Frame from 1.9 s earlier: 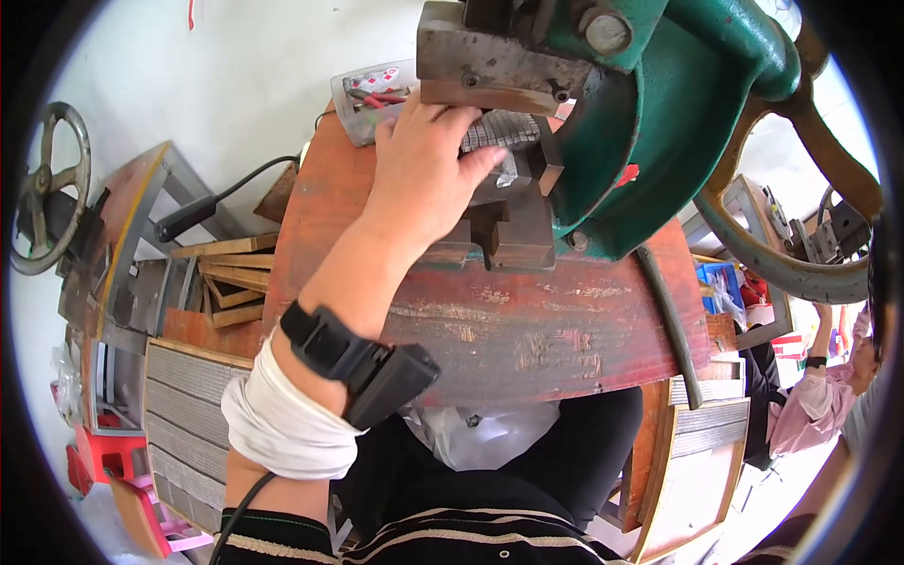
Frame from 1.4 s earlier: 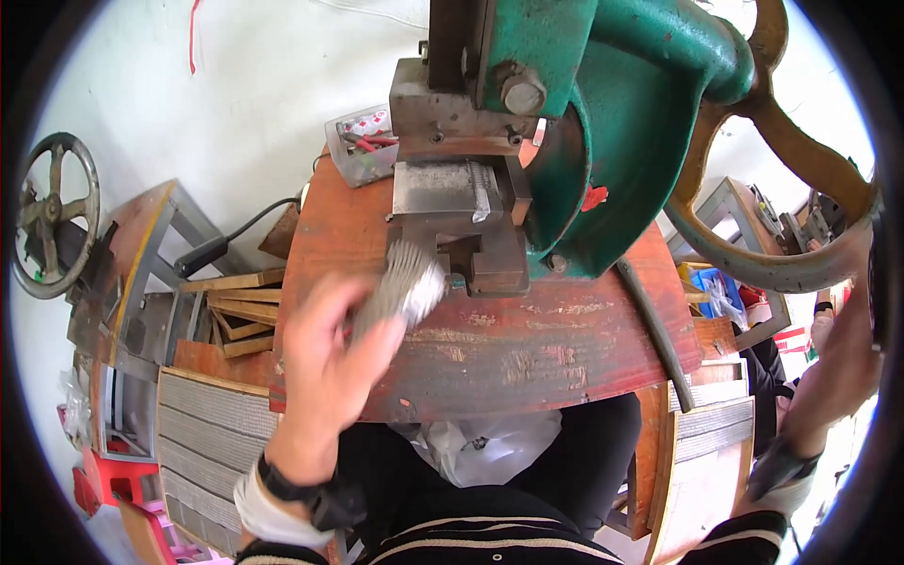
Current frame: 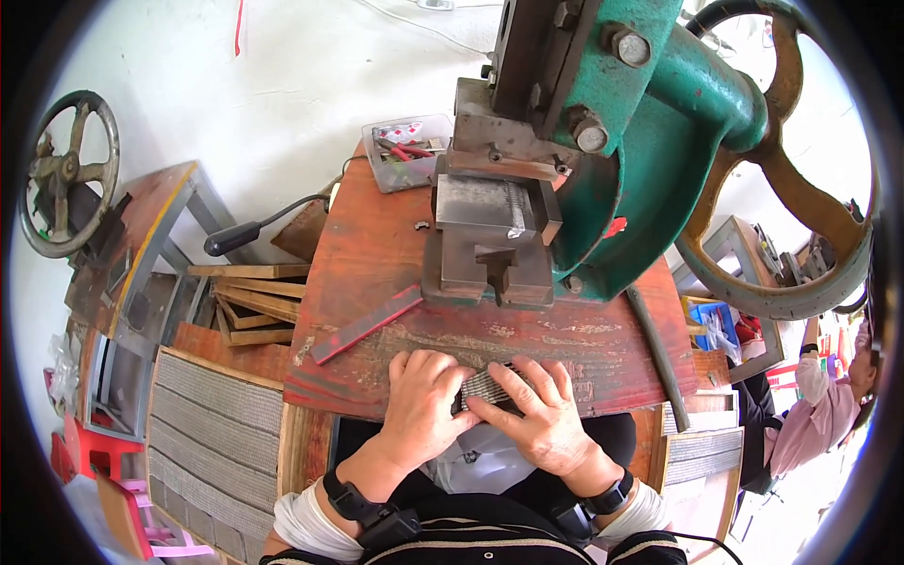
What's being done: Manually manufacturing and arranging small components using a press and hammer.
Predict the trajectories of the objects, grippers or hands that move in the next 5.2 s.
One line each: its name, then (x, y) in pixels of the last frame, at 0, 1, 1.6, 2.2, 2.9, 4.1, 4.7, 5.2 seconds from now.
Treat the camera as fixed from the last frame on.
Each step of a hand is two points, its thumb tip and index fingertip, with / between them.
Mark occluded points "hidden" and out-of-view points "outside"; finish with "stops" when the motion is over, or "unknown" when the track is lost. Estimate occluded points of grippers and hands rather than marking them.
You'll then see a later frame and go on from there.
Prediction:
stack of small metal link strips: (482, 388) (491, 387) (493, 386) (498, 385) (501, 384) (495, 379) (533, 398) (492, 382)
left hand: (481, 416)/(469, 376) (491, 411)/(482, 372) (494, 410)/(479, 372) (497, 409)/(489, 370) (506, 407)/(494, 370) (489, 399)/(480, 361) (539, 419)/(532, 385) (485, 402)/(476, 364)
right hand: (509, 419)/(487, 394) (511, 403)/(507, 366) (520, 406)/(511, 376) (523, 404)/(513, 373) (527, 404)/(516, 371) (516, 397)/(515, 340) (558, 425)/(568, 339) (512, 402)/(514, 343)

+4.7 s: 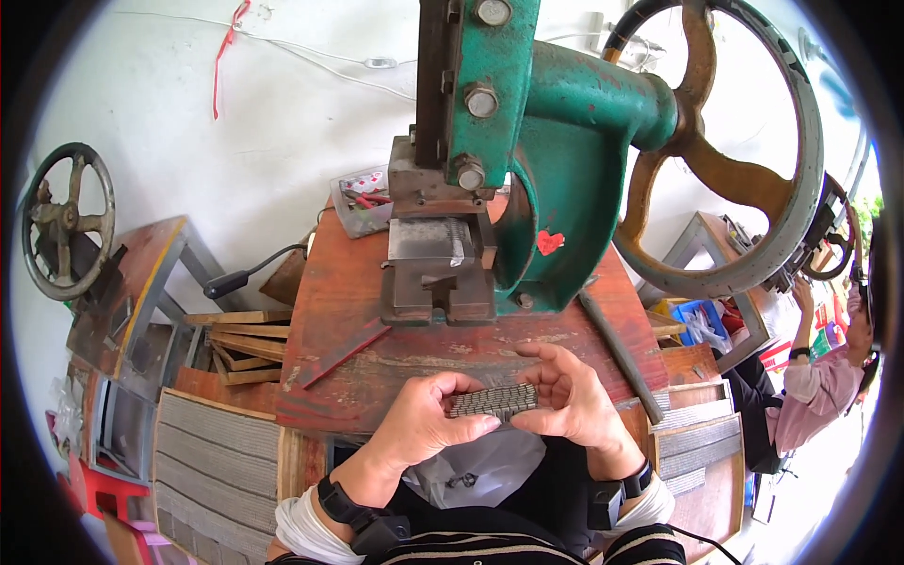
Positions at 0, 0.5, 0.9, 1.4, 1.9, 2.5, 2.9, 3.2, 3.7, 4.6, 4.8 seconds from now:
stack of small metal link strips: (490, 403) (459, 396) (457, 395) (457, 399) (462, 395) (504, 385) (462, 393) (460, 396) (466, 398) stops
hammer with gray handle: (614, 343) (614, 343) (614, 343) (614, 343) (614, 343) (614, 343) (614, 343) (614, 343) (627, 343) (509, 384) (507, 383)
left hand: (494, 419)/(489, 392) (455, 415)/(442, 381) (451, 419)/(427, 379) (452, 423)/(440, 385) (454, 414)/(443, 381) (504, 409)/(493, 369) (452, 413)/(443, 378) (448, 417)/(430, 384) stops
right hand: (513, 424)/(518, 348) (480, 413)/(474, 359) (480, 417)/(481, 360) (472, 425)/(490, 361) (483, 413)/(472, 357) (526, 412)/(535, 325) (485, 407)/(479, 354) (482, 415)/(474, 368) (605, 335)/(617, 315) (507, 397)/(487, 364) (507, 398)/(488, 364)

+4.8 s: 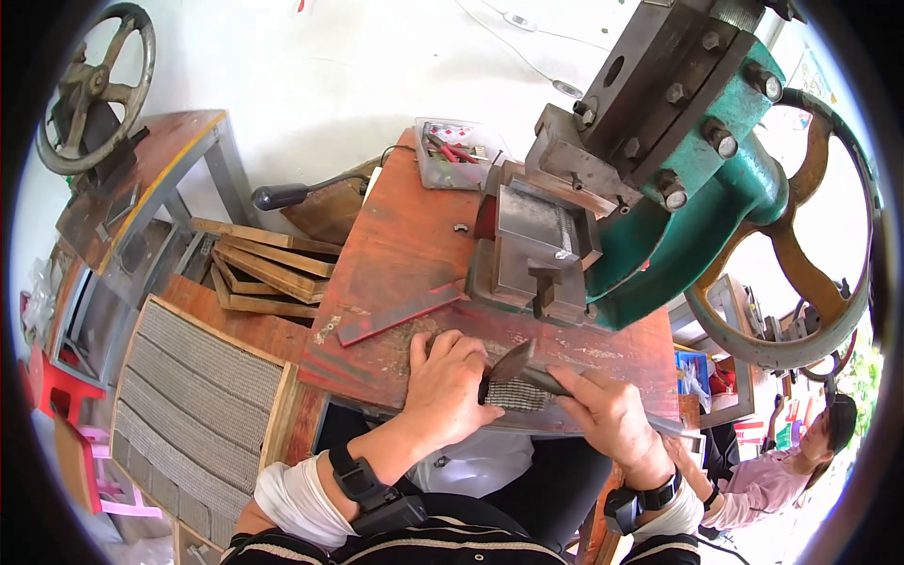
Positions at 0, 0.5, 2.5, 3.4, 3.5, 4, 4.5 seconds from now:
stack of small metal link strips: (516, 394) (513, 394) (502, 391) (611, 414) (625, 422) (646, 411) (653, 398)
hammer with gray handle: (576, 391) (575, 395) (647, 398) stops
left hand: (494, 409)/(485, 372) (494, 409)/(486, 374) (481, 412)/(485, 371) (597, 432)/(589, 395) (611, 440)/(608, 402) (630, 428)/(624, 395) (640, 416)/(630, 381)
right hand: (561, 403)/(557, 366) (560, 406)/(557, 369) (520, 415)/(525, 375) (618, 444)/(635, 365) (636, 453)/(654, 373) (652, 441)/(676, 369) (660, 427)/(684, 354)

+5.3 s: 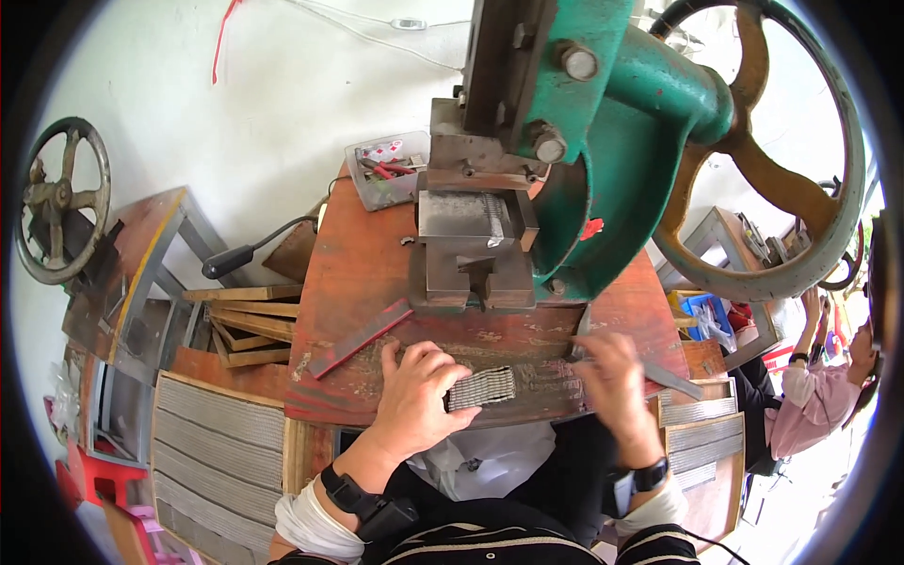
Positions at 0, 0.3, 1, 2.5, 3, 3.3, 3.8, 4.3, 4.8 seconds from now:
stack of small metal link strips: (480, 388) (486, 387) (483, 387) (488, 388) (486, 388) (483, 388) (485, 386) (482, 385) (504, 385)
hammer with gray handle: (631, 364) (631, 365) (560, 398) (571, 380) (570, 394) (565, 398) (578, 398) (616, 352) (616, 352)
left hand: (473, 411)/(464, 374) (478, 411)/(469, 373) (480, 411)/(472, 373) (479, 407)/(473, 373) (478, 409)/(470, 370) (478, 410)/(470, 371) (477, 409)/(469, 370) (477, 406)/(465, 370) (505, 401)/(492, 379)
right hand: (568, 377)/(575, 341) (614, 371)/(620, 345) (543, 408)/(525, 369) (539, 396)/(528, 350) (541, 411)/(529, 366) (535, 417)/(521, 373) (559, 406)/(556, 368) (519, 414)/(515, 362) (521, 407)/(510, 343)

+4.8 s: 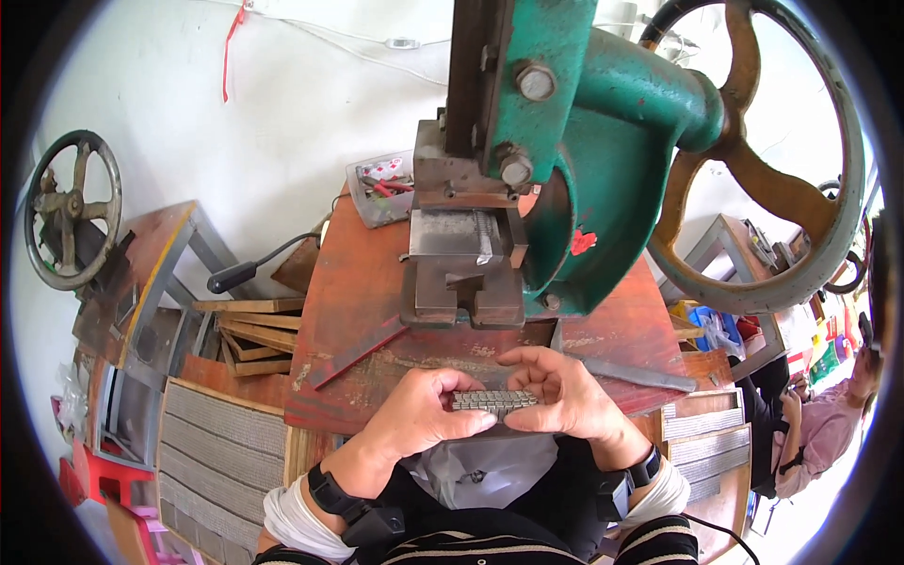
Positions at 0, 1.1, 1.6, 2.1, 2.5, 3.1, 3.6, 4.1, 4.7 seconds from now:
stack of small metal link strips: (492, 403) (476, 401) (480, 401) (478, 401) (479, 400) (475, 398) (479, 417) (480, 417) (468, 401)
hammer with gray handle: (610, 369) (610, 369) (614, 369) (562, 406) (577, 401) (609, 365) stops
left hand: (491, 419)/(482, 395) (471, 423)/(463, 387) (479, 421)/(468, 386) (479, 420)/(469, 386) (477, 421)/(468, 385) (472, 418)/(461, 382) (482, 432)/(480, 410) (484, 438)/(479, 410) (464, 427)/(456, 386)
right hand: (507, 425)/(499, 360) (495, 422)/(484, 370) (596, 377)/(593, 347) (538, 415)/(515, 386) (550, 416)/(539, 377) (490, 424)/(478, 374) (505, 433)/(482, 370) (509, 440)/(487, 366) (480, 432)/(501, 362)

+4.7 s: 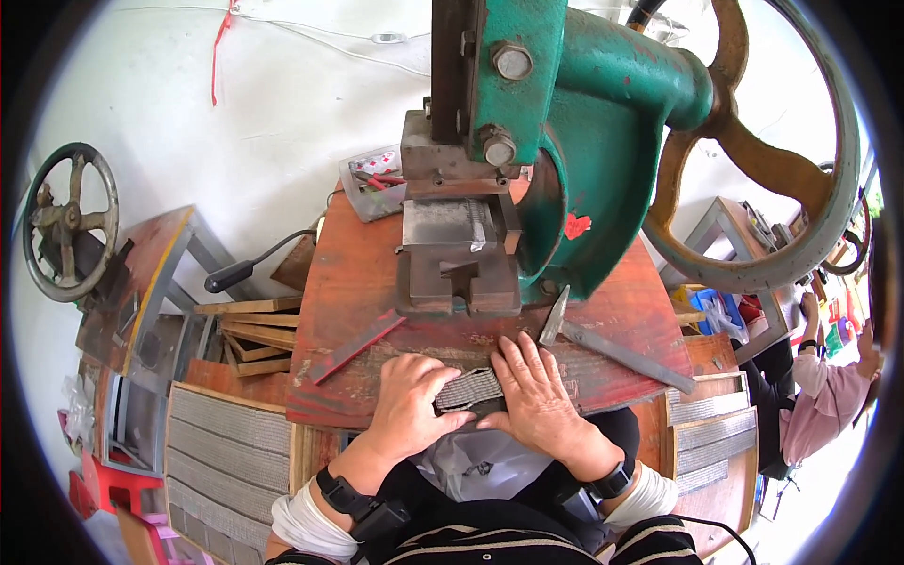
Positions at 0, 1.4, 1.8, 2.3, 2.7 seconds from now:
stack of small metal link strips: (469, 391) (539, 363) (533, 366) (531, 366) (523, 366)
left hand: (466, 417)/(456, 377) (525, 392)/(515, 341) (523, 396)/(515, 346) (520, 395)/(511, 347) (516, 395)/(508, 348)
right hand: (483, 422)/(501, 351) (561, 390)/(576, 297) (557, 393)/(570, 300) (553, 395)/(567, 303) (546, 392)/(561, 301)

